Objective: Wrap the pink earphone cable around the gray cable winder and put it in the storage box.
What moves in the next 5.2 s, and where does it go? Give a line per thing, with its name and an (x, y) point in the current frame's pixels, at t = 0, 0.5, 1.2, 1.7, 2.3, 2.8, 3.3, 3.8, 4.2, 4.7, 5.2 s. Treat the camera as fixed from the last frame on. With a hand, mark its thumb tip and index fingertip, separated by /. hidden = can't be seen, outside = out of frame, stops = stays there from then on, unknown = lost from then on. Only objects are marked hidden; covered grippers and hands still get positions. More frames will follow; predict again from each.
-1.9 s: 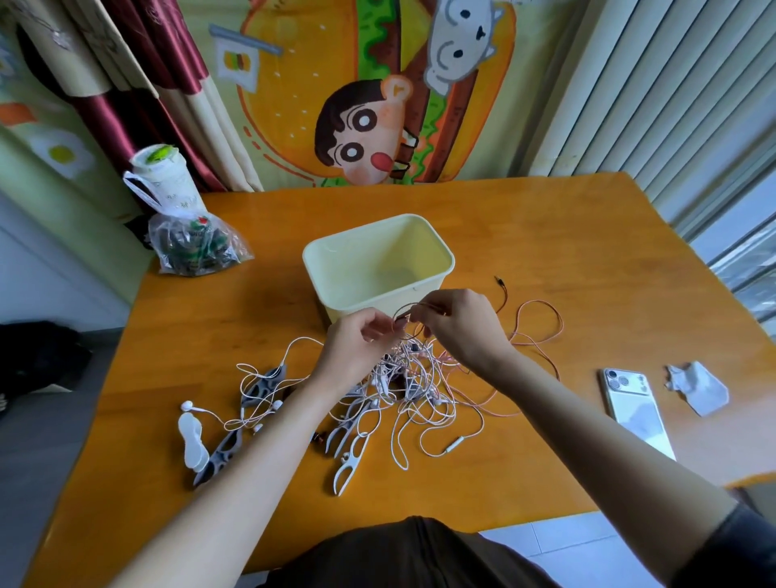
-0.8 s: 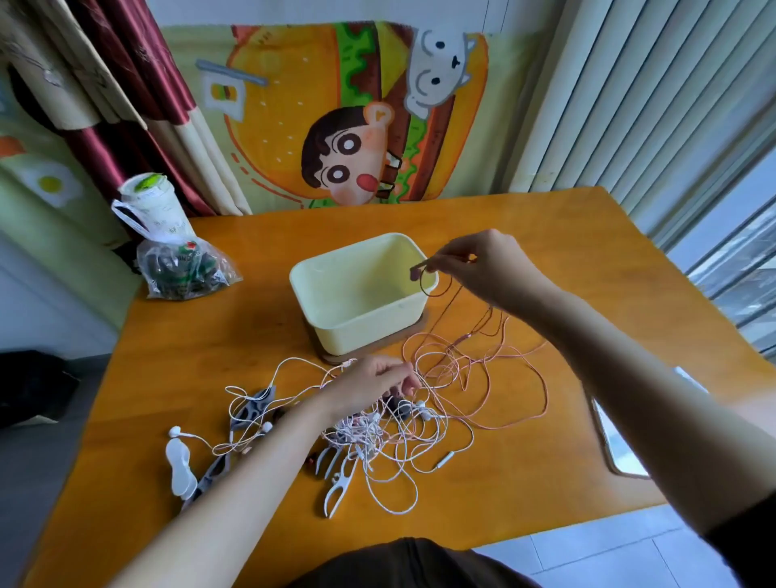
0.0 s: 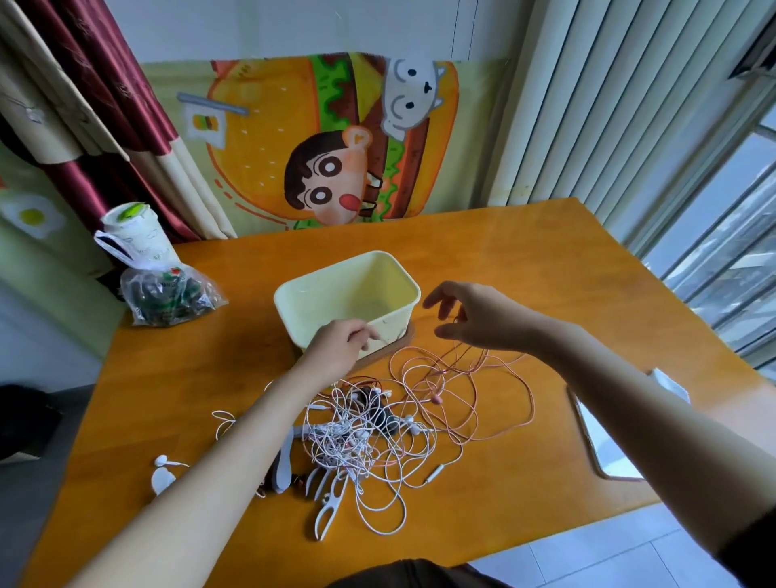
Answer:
pink earphone cable: (467, 386) (469, 382) (478, 372) (478, 356) (479, 280) (455, 283) (457, 225) (474, 391) (457, 398) (438, 373) (422, 381)
left hand: (369, 331)/(381, 330) (412, 316)/(427, 332) (421, 317)/(427, 287) (319, 273)/(334, 289) (449, 225)/(457, 223) (346, 241)/(358, 262) (396, 262)/(413, 277) (415, 321)/(412, 307) (356, 370)/(360, 375) (337, 401)/(354, 401) (324, 427)/(325, 408)
right hand: (429, 331)/(420, 303) (441, 340)/(420, 303) (443, 315)/(446, 330) (494, 349)/(499, 360) (436, 214)/(437, 230) (517, 297)/(518, 314) (543, 228)/(535, 237) (414, 344)/(402, 309) (420, 335)/(410, 349) (348, 415)/(337, 399) (318, 429)/(324, 446)

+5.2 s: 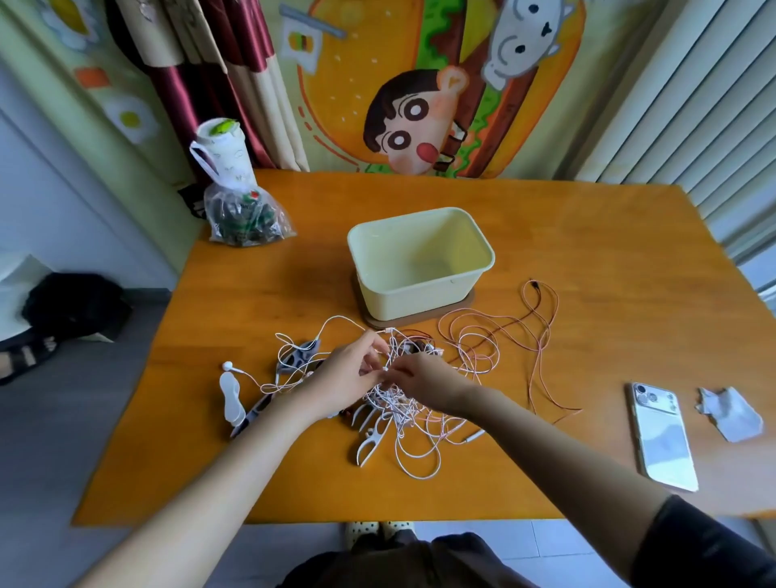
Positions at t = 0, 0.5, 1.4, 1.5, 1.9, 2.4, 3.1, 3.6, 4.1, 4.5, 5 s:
pink earphone cable: (491, 346) (488, 349) (521, 345) (525, 347) (546, 357) (555, 357) (555, 356) (561, 358) (556, 354) (563, 358) (562, 364)
gray cable winder: (342, 384) (337, 380) (423, 310) (430, 321) (465, 318) (469, 320) (467, 316) (474, 331) (460, 332) (474, 325) (484, 320)
left hand: (386, 369)/(390, 351) (338, 393)/(326, 393) (425, 328)/(405, 317) (439, 334)/(421, 315) (465, 332)/(447, 317) (454, 311)/(459, 311) (434, 305)/(441, 300) (461, 325)/(458, 318) (443, 317)/(437, 318) (465, 332)/(450, 308) (465, 324)/(461, 306)
right hand: (382, 369)/(383, 386) (404, 364)/(401, 380) (432, 309)/(426, 314) (443, 317)/(441, 321) (471, 316)/(471, 322) (471, 318)/(472, 321) (466, 318)/(466, 319) (475, 320)/(478, 322) (464, 322)/(464, 325) (477, 317)/(476, 324) (484, 319)/(482, 326)

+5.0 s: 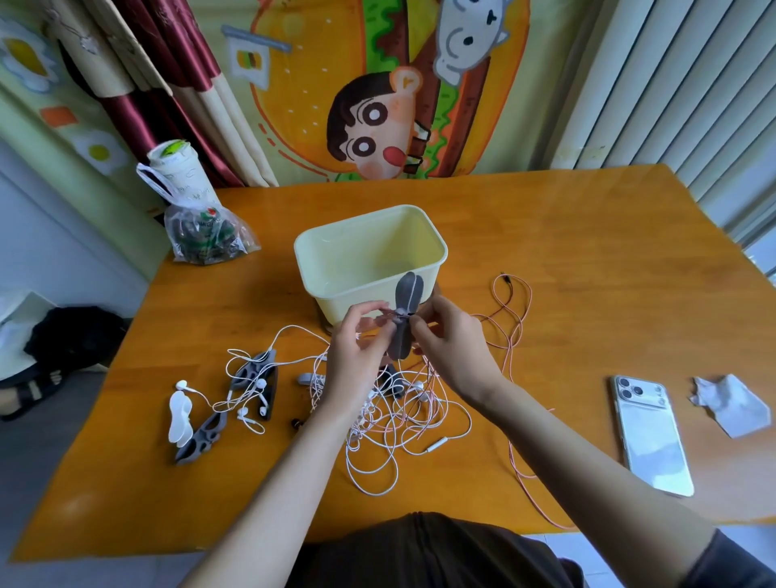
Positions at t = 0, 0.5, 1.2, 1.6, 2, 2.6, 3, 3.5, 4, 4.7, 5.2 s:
pink earphone cable: (500, 358) (502, 358) (502, 356) (475, 389) (480, 381) (493, 359) (485, 361) (492, 376) (488, 356) (486, 378) (472, 373)
gray cable winder: (405, 314) (396, 315) (396, 324) (393, 350) (401, 324) (386, 301) (384, 313) (408, 341) (395, 300) (406, 339) (411, 312)
left hand: (393, 322)/(389, 302) (399, 327)/(410, 304) (399, 337)/(402, 320) (395, 353)/(403, 341) (399, 335)/(409, 312) (382, 303)/(392, 284) (385, 322)/(381, 304) (400, 359)/(404, 335) (403, 312)/(401, 284) (398, 358)/(400, 331) (417, 342)/(419, 311)
right hand: (411, 314)/(411, 322) (399, 321)/(400, 324) (401, 338)/(390, 329) (422, 322)/(419, 317) (424, 310)/(428, 315) (409, 330)/(405, 350) (394, 343)/(388, 358) (428, 300)/(431, 301) (411, 322)/(407, 351) (434, 307)/(431, 317) (426, 307)/(431, 320)

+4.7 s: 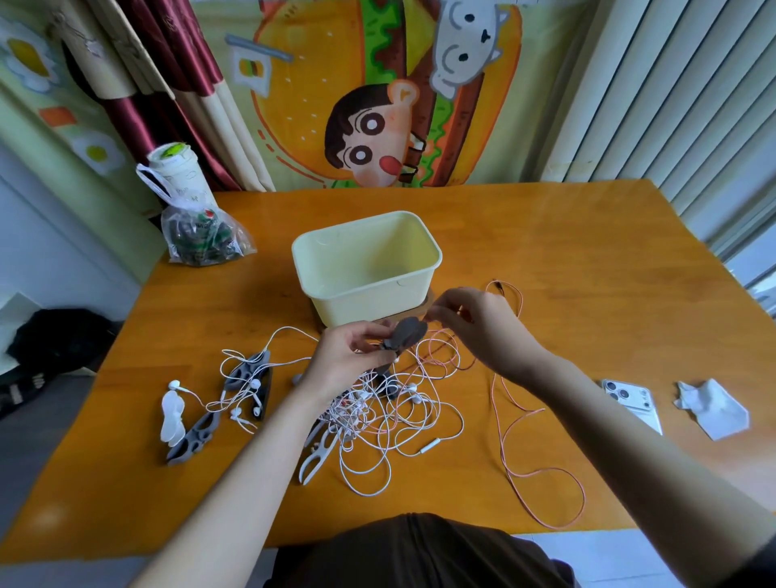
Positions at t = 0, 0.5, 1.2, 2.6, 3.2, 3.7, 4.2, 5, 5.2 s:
pink earphone cable: (479, 376) (466, 369) (481, 356) (481, 356) (486, 359) (473, 370) (475, 358) (472, 382) (465, 366)
gray cable winder: (401, 338) (408, 308) (380, 304) (377, 298) (388, 314) (416, 326) (394, 304) (412, 347) (421, 349)
left hand: (394, 357)/(396, 330) (414, 336)/(416, 309) (378, 317)/(378, 288) (377, 300)/(392, 273) (381, 328)/(380, 300) (406, 336)/(419, 314) (393, 312)/(411, 286) (402, 355)/(416, 331) (415, 356)/(430, 336)
right hand: (429, 306)/(426, 316) (422, 306)/(426, 319) (395, 329)/(386, 346) (404, 321)/(406, 356) (396, 333)/(387, 343) (428, 292)/(430, 303) (412, 334)/(409, 358) (437, 315)/(432, 333) (440, 308)/(443, 323)

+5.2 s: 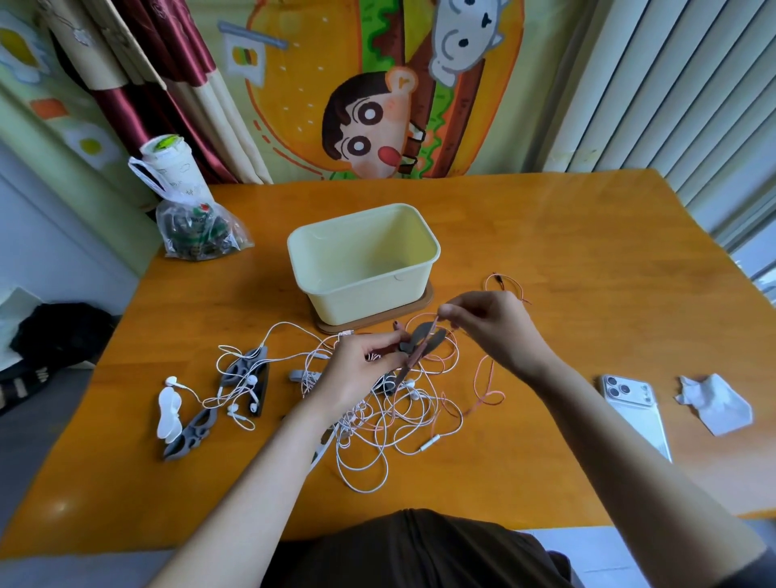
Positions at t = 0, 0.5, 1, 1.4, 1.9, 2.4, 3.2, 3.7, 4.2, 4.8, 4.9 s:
pink earphone cable: (461, 364) (462, 365) (440, 344) (442, 354) (442, 354) (428, 343) (439, 347) (422, 339) (437, 354) (439, 346) (428, 342)
gray cable winder: (416, 347) (412, 329) (373, 311) (369, 337) (408, 336) (382, 313) (412, 348) (377, 300) (378, 331) (418, 348) (412, 333)
left hand: (410, 353)/(425, 333) (407, 342)/(423, 325) (370, 318)/(376, 300) (354, 349)/(357, 328) (405, 347)/(422, 324) (381, 322)/(381, 305) (414, 360)/(426, 332) (379, 309)/(381, 285) (359, 337)/(365, 315) (415, 363)/(429, 337) (412, 347)/(425, 321)
right hand: (435, 304)/(438, 320) (427, 309)/(431, 328) (394, 362)/(381, 366) (414, 351)/(409, 350) (432, 329)/(430, 345) (399, 363)/(393, 378) (444, 327)/(443, 342) (400, 362)/(400, 383) (431, 366)/(430, 385) (445, 327)/(443, 346) (431, 336)/(432, 362)

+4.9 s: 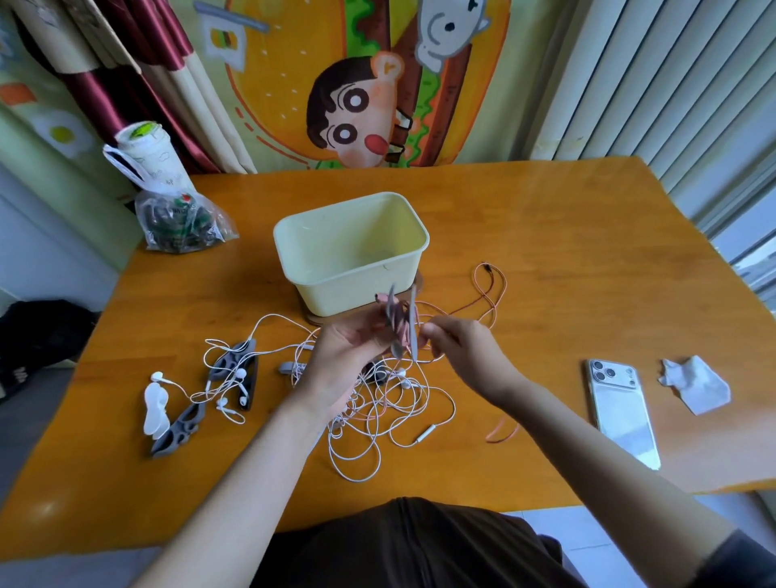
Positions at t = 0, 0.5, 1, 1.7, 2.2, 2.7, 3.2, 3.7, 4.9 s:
pink earphone cable: (418, 330) (405, 329) (429, 343) (384, 307) (396, 327) (408, 360) (419, 361) (414, 347) (356, 333)
gray cable winder: (403, 321) (381, 308) (394, 354) (378, 302) (386, 306) (391, 359) (380, 379) (364, 375) (268, 285)
left hand: (402, 335)/(415, 309) (378, 316)/(381, 300) (373, 355)/(383, 333) (387, 306)/(391, 283) (379, 317)/(382, 299) (372, 360)/(380, 336) (365, 383)/(379, 360) (362, 388)/(373, 365) (272, 282)/(278, 282)
right hand: (421, 324)/(422, 350) (392, 356)/(380, 365) (446, 334)/(438, 339) (397, 335)/(391, 335) (389, 350)/(388, 359) (419, 377)/(420, 376) (452, 341)/(448, 338) (495, 325)/(486, 326) (438, 385)/(431, 389)

